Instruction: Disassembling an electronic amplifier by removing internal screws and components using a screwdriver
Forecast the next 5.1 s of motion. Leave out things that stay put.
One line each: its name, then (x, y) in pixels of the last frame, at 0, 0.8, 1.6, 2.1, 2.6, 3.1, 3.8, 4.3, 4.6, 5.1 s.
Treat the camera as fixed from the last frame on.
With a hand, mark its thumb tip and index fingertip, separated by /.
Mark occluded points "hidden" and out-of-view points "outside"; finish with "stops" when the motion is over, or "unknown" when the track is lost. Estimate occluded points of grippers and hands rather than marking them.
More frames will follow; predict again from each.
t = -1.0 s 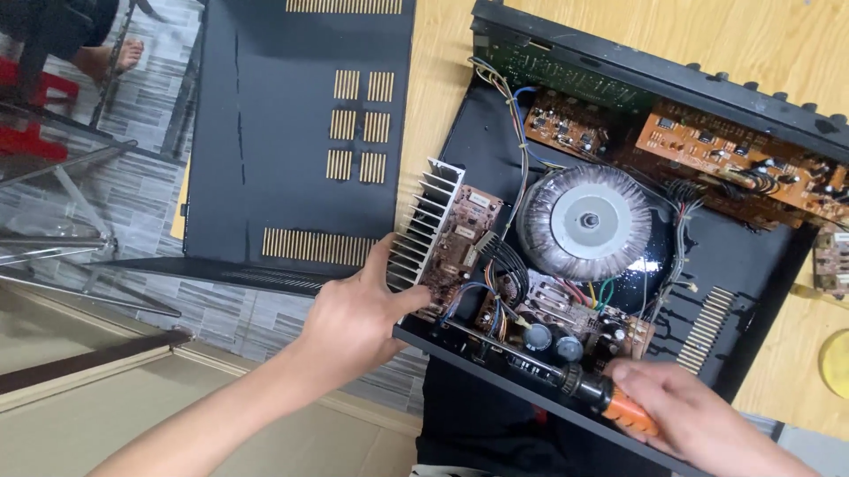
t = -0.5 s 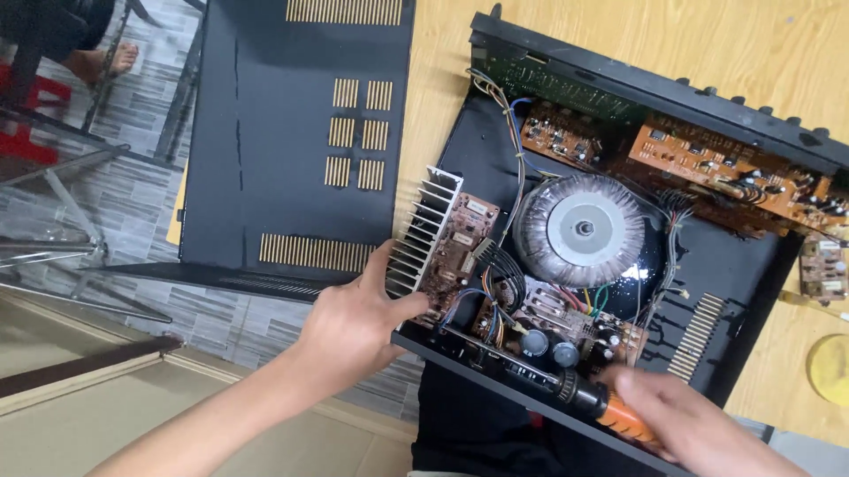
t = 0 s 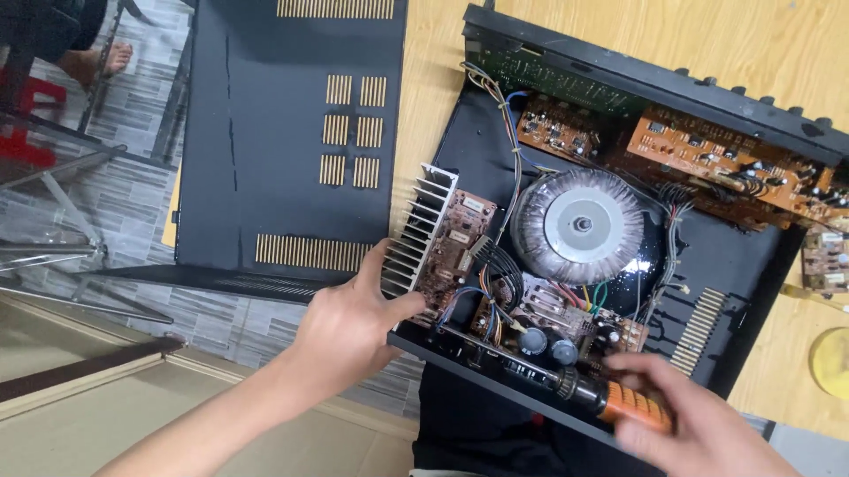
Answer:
left hand: (390, 342)/(406, 312) (398, 343)/(408, 315) (390, 337)/(406, 313) (382, 336)/(408, 313) (386, 334)/(416, 309) (389, 335)/(414, 309) (396, 341)/(411, 308) (396, 342)/(410, 307) (394, 343)/(410, 310) (395, 347)/(423, 299)
right hand: (612, 421)/(605, 366) (627, 404)/(604, 375) (631, 428)/(619, 376) (622, 416)/(619, 400) (616, 400)/(609, 421) (613, 382)/(619, 420) (608, 424)/(611, 376) (614, 416)/(622, 378) (612, 405)/(593, 368) (614, 417)/(628, 367)

